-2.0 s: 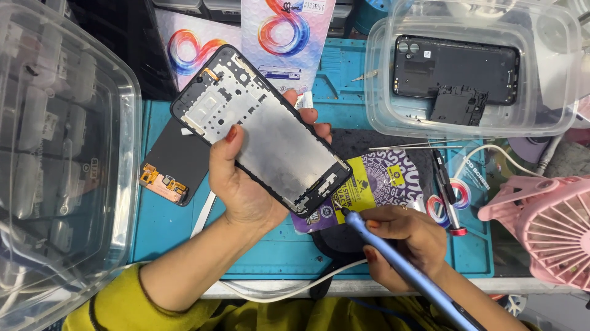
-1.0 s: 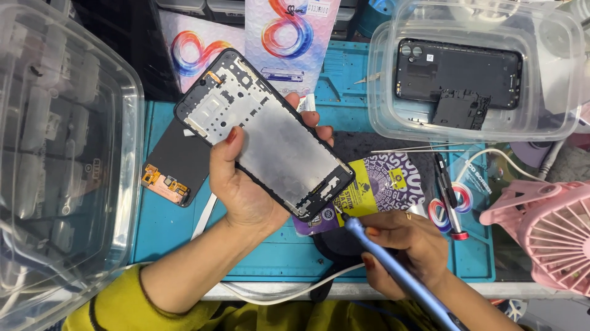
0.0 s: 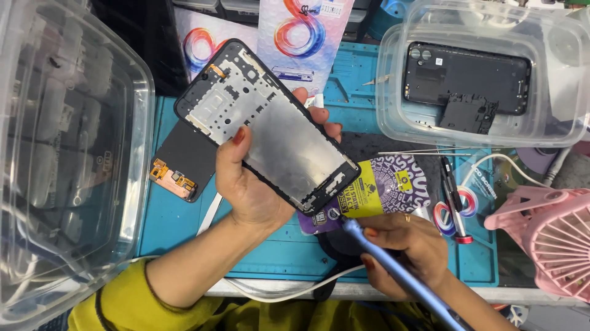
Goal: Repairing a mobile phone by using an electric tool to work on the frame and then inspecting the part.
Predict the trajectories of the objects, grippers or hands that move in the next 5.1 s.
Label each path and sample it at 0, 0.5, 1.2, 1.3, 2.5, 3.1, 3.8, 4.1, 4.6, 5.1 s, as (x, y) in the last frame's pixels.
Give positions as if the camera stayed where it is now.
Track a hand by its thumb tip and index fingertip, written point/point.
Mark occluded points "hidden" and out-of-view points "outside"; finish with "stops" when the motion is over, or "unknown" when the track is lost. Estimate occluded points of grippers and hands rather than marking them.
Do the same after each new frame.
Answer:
black and silver phone frame: (268, 127) (263, 125) (261, 125) (260, 125) (264, 131) (267, 137) (267, 143) (262, 141) (292, 145) (318, 193)
blue corded electric rotary tool: (407, 280) (408, 278) (403, 283) (403, 283) (414, 261) (416, 265) (411, 274) (414, 270) (438, 260) (440, 273)
left hand: (244, 133)/(303, 98) (241, 136)/(301, 97) (242, 138)/(304, 97) (241, 140)/(304, 98) (256, 154)/(319, 104) (264, 171)/(326, 113) (272, 186)/(330, 121) (267, 174)/(326, 114) (348, 200)/(345, 187) (372, 214)/(356, 155)
right hand: (364, 255)/(370, 240) (366, 254)/(374, 239) (361, 257)/(367, 246) (362, 255)/(368, 244) (383, 237)/(397, 219) (384, 242)/(392, 223) (375, 247)/(381, 230) (375, 245)/(382, 227) (414, 243)/(429, 207) (392, 223)/(410, 218)

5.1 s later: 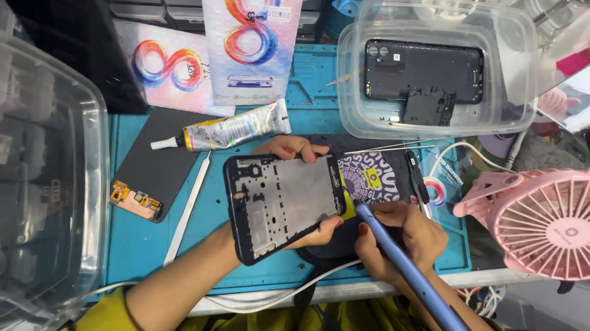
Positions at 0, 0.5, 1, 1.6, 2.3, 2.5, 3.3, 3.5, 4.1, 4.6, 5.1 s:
left hand: (339, 218)/(318, 160) (339, 219)/(321, 167) (334, 218)/(325, 166) (335, 216)/(314, 159) (332, 218)/(329, 172) (332, 217)/(317, 164) (331, 213)/(306, 158) stops

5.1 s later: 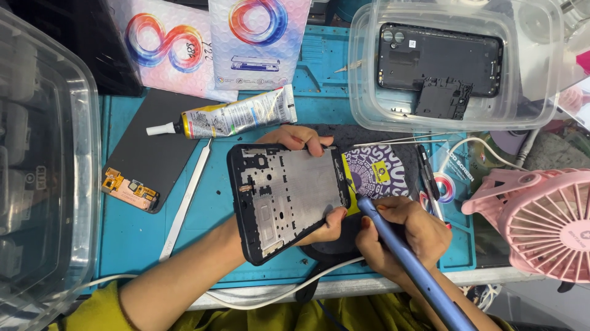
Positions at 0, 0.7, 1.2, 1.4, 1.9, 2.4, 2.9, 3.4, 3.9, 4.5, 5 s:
black and silver phone frame: (288, 198) (288, 198) (288, 199) (288, 199) (288, 199) (288, 199) (287, 199) (277, 160) (246, 133) stops
blue corded electric rotary tool: (412, 264) (410, 263) (410, 262) (411, 262) (413, 263) (412, 261) (412, 259) (428, 253) (461, 246) (446, 169) (444, 174)
left hand: (339, 209)/(315, 152) (342, 210)/(312, 149) (344, 213)/(315, 149) (341, 213)/(316, 151) (343, 212)/(312, 150) (342, 212)/(306, 149) (343, 212)/(308, 149) (317, 194)/(306, 101) (217, 122)/(301, 88) (184, 108)/(297, 106) (185, 108)/(291, 103)
right hand: (364, 218)/(386, 218) (363, 215)/(382, 214) (363, 215)/(381, 213) (364, 216)/(383, 215) (363, 216)/(383, 216) (366, 215)/(384, 214) (366, 213)/(382, 209) (372, 208)/(394, 200) (380, 221)/(393, 213) (375, 156)/(372, 180) (369, 158)/(370, 183)

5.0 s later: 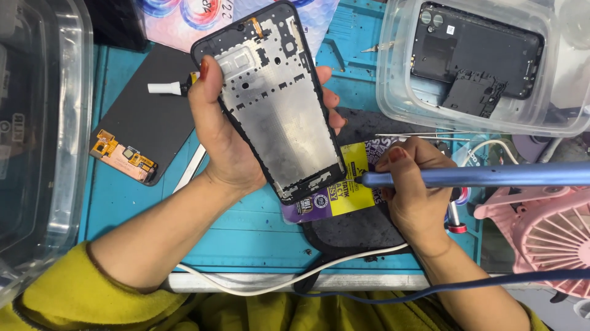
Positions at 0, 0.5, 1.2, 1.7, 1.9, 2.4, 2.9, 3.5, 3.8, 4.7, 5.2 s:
black and silver phone frame: (272, 101) (245, 91) (199, 81) (199, 89) (202, 86) (207, 82) (213, 82) (197, 82) stops
blue corded electric rotary tool: (479, 176) (477, 226) (425, 261) (410, 260) (405, 261) (405, 251) (403, 253) (398, 258) stops
left hand: (206, 65)/(328, 76) (155, 74)/(280, 51) (83, 76)/(263, 32) (79, 85)/(266, 46) (82, 87)/(271, 46) (81, 70)/(256, 35) (89, 69)/(265, 41) (73, 94)/(264, 40) (76, 92)/(266, 42) (78, 87)/(268, 43) (73, 94)/(256, 38)
right hand: (396, 150)/(392, 177) (414, 174)/(404, 187) (403, 230)/(400, 223) (379, 221)/(388, 219) (375, 222)/(384, 222) (376, 216)/(388, 218) (376, 221)/(388, 224) (370, 226)/(383, 225) (364, 229)/(375, 227) (369, 230)/(379, 229) (372, 230)/(381, 229)

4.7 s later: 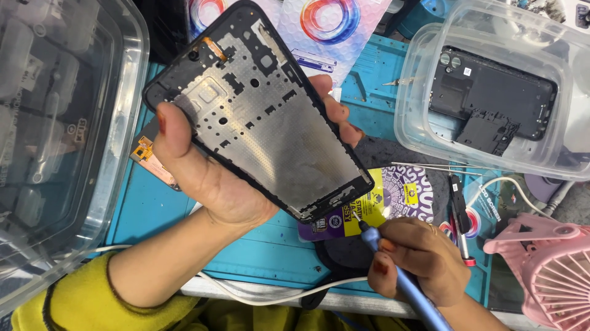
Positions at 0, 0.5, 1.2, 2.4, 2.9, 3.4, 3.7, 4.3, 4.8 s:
black and silver phone frame: (258, 111) (256, 111) (324, 159) (268, 178) (265, 173) (268, 176) (269, 177) (268, 178) (272, 184)
blue corded electric rotary tool: (407, 286) (410, 286) (448, 253) (556, 316) (546, 300) (549, 299) (561, 306) (548, 302) (553, 310)
left hand: (164, 109)/(319, 84) (161, 115)/(309, 80) (287, 180)/(360, 88) (318, 164)/(357, 143) (329, 186)/(349, 154) (345, 207)/(359, 160) (355, 212)/(369, 155) (354, 212)/(367, 155) (363, 214)/(375, 157)
right hand: (384, 252)/(392, 253) (386, 252)/(395, 252) (363, 261)/(424, 179) (484, 272)/(502, 249) (471, 259)/(491, 240) (471, 258)/(487, 239) (478, 266)/(488, 249) (471, 260)/(486, 241) (476, 264)/(489, 249)

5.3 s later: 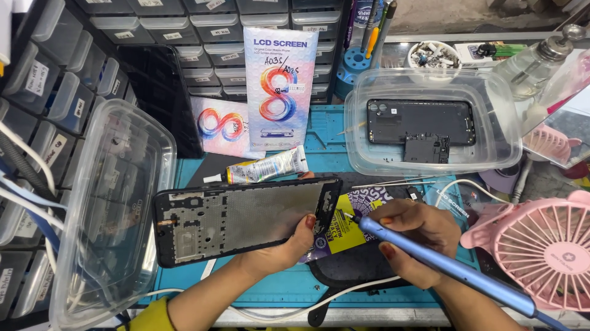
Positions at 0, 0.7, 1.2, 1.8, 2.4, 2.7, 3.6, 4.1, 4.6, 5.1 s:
black and silver phone frame: (248, 220) (245, 216) (248, 212) (249, 208) (247, 207) (247, 208) (246, 210) (244, 209) stops
blue corded electric rotary tool: (442, 262) (440, 262) (439, 262) (439, 263) (435, 265) (435, 265) (435, 264) (433, 266) stops
left hand: (311, 225)/(322, 191) (310, 229)/(311, 196) (308, 227)/(313, 192) (311, 225)/(315, 187) (308, 224)/(310, 193) (310, 225)/(311, 193) (274, 200)/(299, 186) (277, 202)/(298, 186) (297, 216)/(305, 191) (306, 220)/(307, 186)
right hand: (384, 244)/(393, 230) (382, 244)/(391, 230) (382, 244)/(391, 230) (381, 247)/(390, 232) (378, 249)/(384, 235) (378, 248)/(386, 234) (379, 247)/(387, 233) (376, 249)/(384, 235) (375, 251)/(383, 237) (371, 253)/(377, 241)

